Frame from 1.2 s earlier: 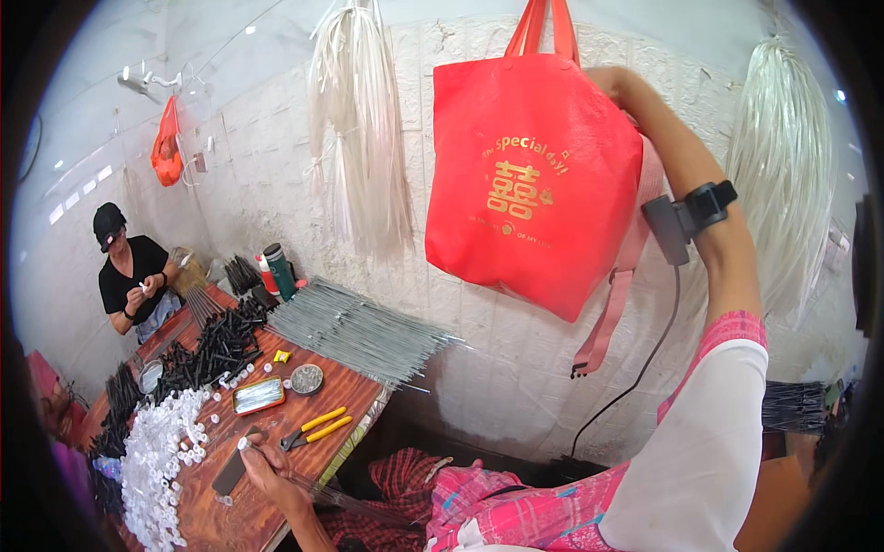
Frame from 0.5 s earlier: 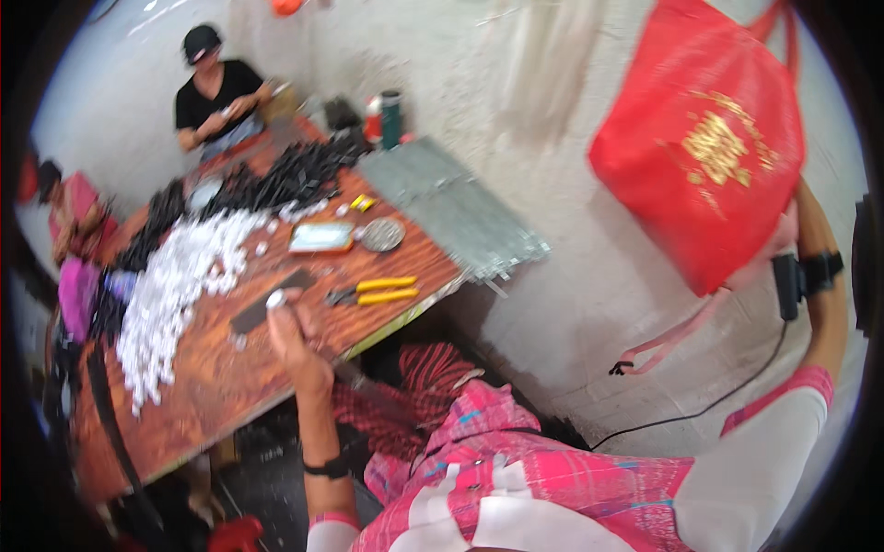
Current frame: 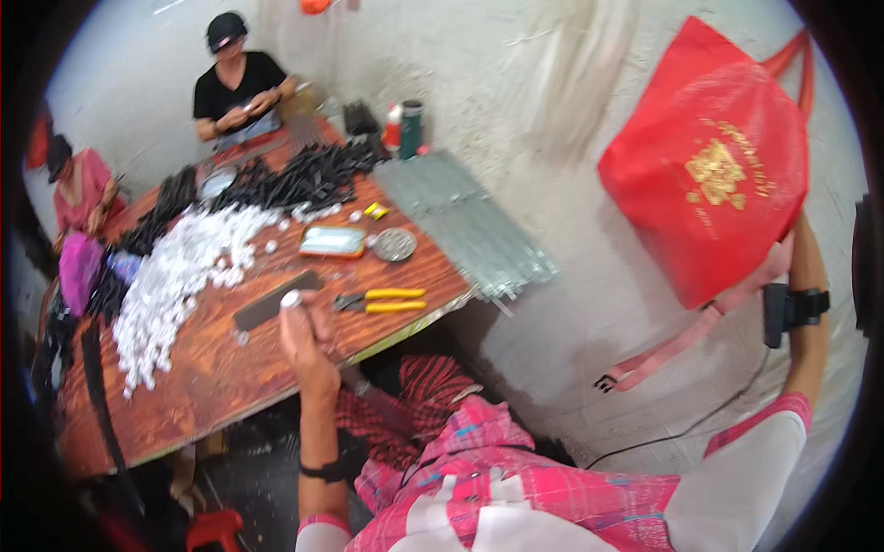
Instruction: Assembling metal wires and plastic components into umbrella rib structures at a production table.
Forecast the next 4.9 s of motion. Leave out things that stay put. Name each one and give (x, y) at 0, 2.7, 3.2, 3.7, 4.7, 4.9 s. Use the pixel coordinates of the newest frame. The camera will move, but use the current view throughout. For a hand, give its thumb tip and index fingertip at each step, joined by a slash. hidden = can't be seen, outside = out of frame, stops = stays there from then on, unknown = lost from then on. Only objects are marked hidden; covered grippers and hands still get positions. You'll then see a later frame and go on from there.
pink zip pouch with strap: (771, 265) hidden hidden hidden (368, 272) (335, 289)
umbrella rib assembly: (351, 378) (353, 381) (356, 376) (371, 375) (354, 376) (339, 368)
left hand: (322, 298)/(342, 291) (312, 314)/(339, 302) (315, 309)/(342, 299) (321, 299)/(343, 293) (348, 322)/(343, 297) (320, 302)/(328, 299)

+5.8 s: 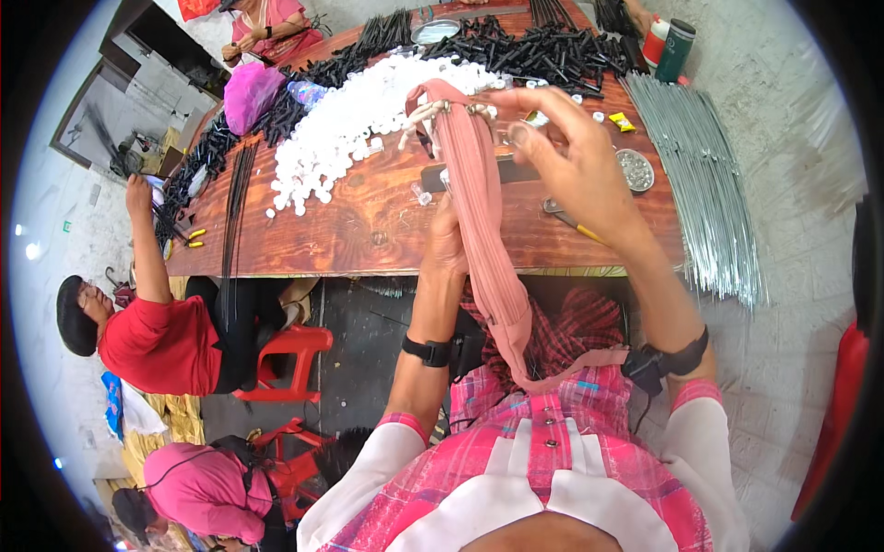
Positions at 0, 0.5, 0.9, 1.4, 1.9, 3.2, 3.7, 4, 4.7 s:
pink zip pouch with strap: (477, 207) (521, 196) (553, 195) (529, 230) (537, 259) (535, 245) stops
left hand: (464, 185)/(479, 168) (480, 167)/(482, 180) (486, 161)/(485, 149) (491, 163)/(484, 142) (483, 160)/(486, 158) (508, 181)/(488, 167) (502, 193)/(486, 151) (492, 195)/(481, 152) (503, 197)/(486, 156)
right hand: (520, 132)/(507, 105) (523, 176)/(534, 145) (560, 179)/(566, 158) (542, 219)/(544, 199) (512, 210)/(524, 200) (554, 252)/(560, 244) (562, 233)/(547, 216) (562, 222)/(551, 211) (546, 217)/(547, 210)

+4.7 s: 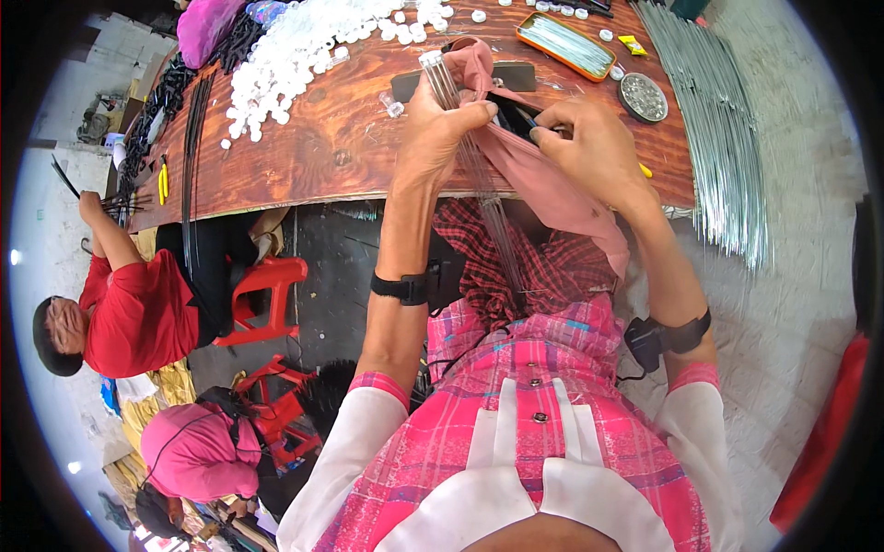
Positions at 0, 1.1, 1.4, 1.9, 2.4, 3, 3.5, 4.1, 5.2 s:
pink zip pouch with strap: (532, 166) (526, 163) (509, 158) (511, 140) (516, 146) (530, 145) (565, 135) (573, 194) hidden
umbrella rib assembly: (481, 179) (471, 183) (471, 190) (468, 213) (498, 240) (503, 234) (532, 255) (583, 204) (533, 251)
left hand: (492, 108)/(473, 61) (474, 93)/(458, 64) (469, 81)/(454, 60) (440, 84)/(427, 71) (518, 114)/(493, 134) (536, 135)/(512, 132) (586, 191)/(562, 177) (638, 214)/(628, 194) (577, 132)/(560, 127)
right hand: (545, 136)/(544, 128) (576, 177)/(561, 153) (520, 128)/(513, 127) (561, 132)/(559, 122) (511, 64)/(507, 52) (523, 60)/(518, 51) outside (555, 136)/(557, 124) unknown

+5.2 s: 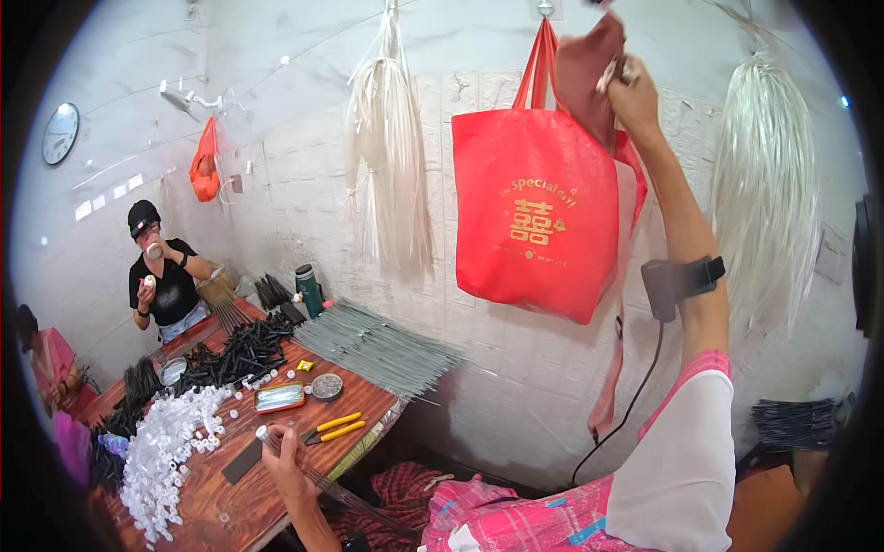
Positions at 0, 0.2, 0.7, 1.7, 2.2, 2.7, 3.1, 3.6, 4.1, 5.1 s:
pink zip pouch with strap: (587, 80) (619, 220) (570, 363) stops
umbrella rib assembly: (331, 490) (335, 504) (320, 492) (279, 539) (365, 478) (322, 457) (299, 475) (303, 463) (312, 457) (317, 457)
left hand: (289, 432)/(285, 436) (280, 445)/(275, 448) (259, 448)/(270, 429) (137, 520)/(142, 510) (268, 549)/(268, 545) (306, 465)/(296, 456) (295, 468)/(267, 456) (306, 457)/(275, 438) (316, 461)/(295, 435) (312, 455)/(295, 439)
right hand: (610, 71)/(607, 65) (552, 150)/(539, 142) (491, 314)/(469, 295) (367, 520)/(343, 515) (359, 483)/(344, 475) (326, 479)/(318, 471) (324, 486)/(317, 466) (301, 428)/(310, 450) (319, 441)/(316, 445) (318, 443)/(318, 443)

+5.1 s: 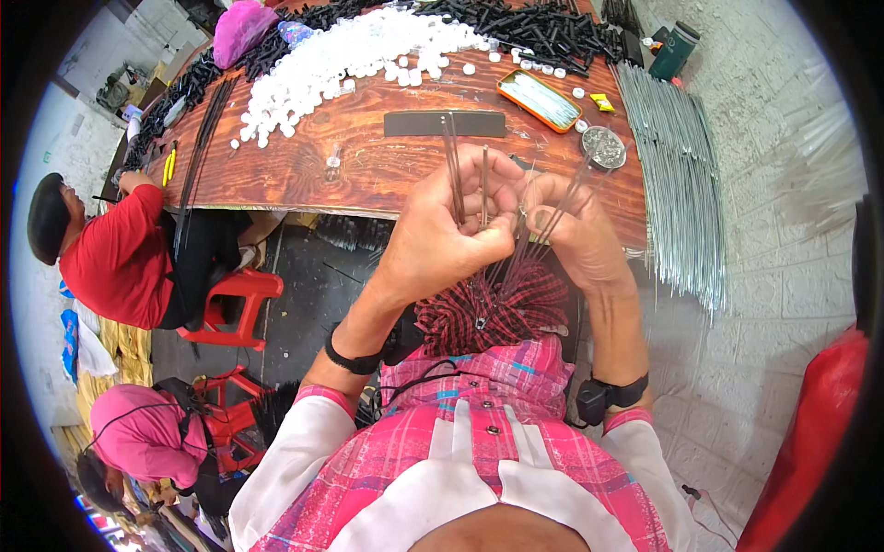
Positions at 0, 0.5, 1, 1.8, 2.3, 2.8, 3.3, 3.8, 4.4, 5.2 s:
umbrella rib assembly: (508, 228) (503, 225) (537, 254) (543, 248) (537, 248) (514, 238) (508, 229) (509, 228) (500, 234) (484, 223)
left hand: (507, 219)/(511, 177) (502, 219)/(505, 186) (490, 223)/(516, 210) (536, 217)/(536, 197) (527, 215)/(537, 194) (506, 211)/(505, 206) (493, 186)/(493, 178) (504, 210)/(506, 203) (497, 207)/(492, 201) (491, 189)/(479, 189)
right hand: (532, 219)/(531, 214) (524, 204)/(524, 204) (576, 227)/(558, 231) (566, 224)/(554, 228) (559, 227)/(551, 227) (534, 193)/(528, 195) (511, 210)/(515, 185) (505, 230)/(513, 207) (508, 217)/(506, 199) (493, 199)/(489, 183)

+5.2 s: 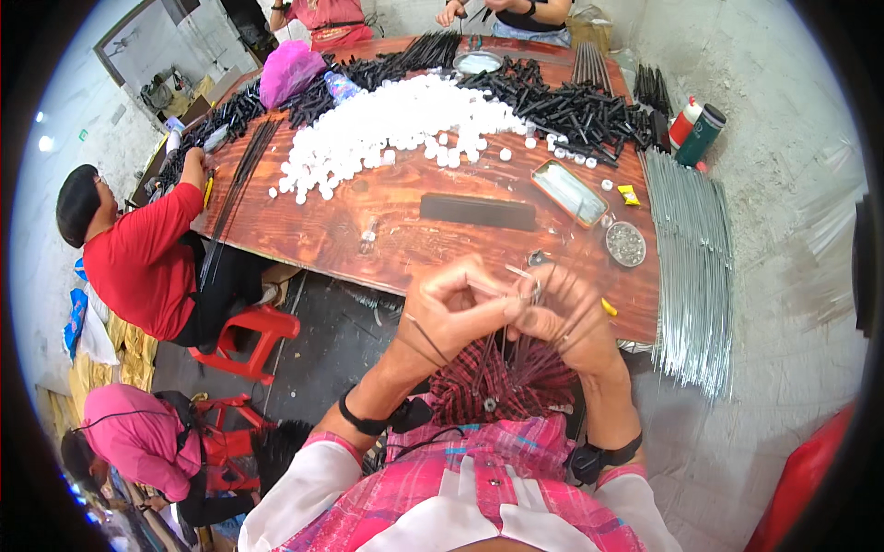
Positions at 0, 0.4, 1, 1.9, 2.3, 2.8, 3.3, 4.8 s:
umbrella rib assembly: (508, 331) (501, 328) (507, 348) (536, 330) (515, 348) (499, 338) (510, 340) (548, 316)
small white plastic cap: hidden hidden hidden hidden (439, 172) (478, 258) hidden hidden
left hand: (518, 305)/(508, 302) (501, 300)/(495, 298) (506, 328)/(500, 329) (440, 156)/(438, 153) (428, 176)/(435, 163) (460, 258)/(479, 241) (416, 173)/(426, 160) (408, 140)/(407, 131)
right hand: (518, 311)/(516, 291) (514, 312)/(514, 290) (517, 334)/(520, 320) (535, 325)/(541, 313) (523, 334)/(529, 319) (506, 321)/(508, 308) (519, 321)/(524, 310) (538, 318)/(544, 310)

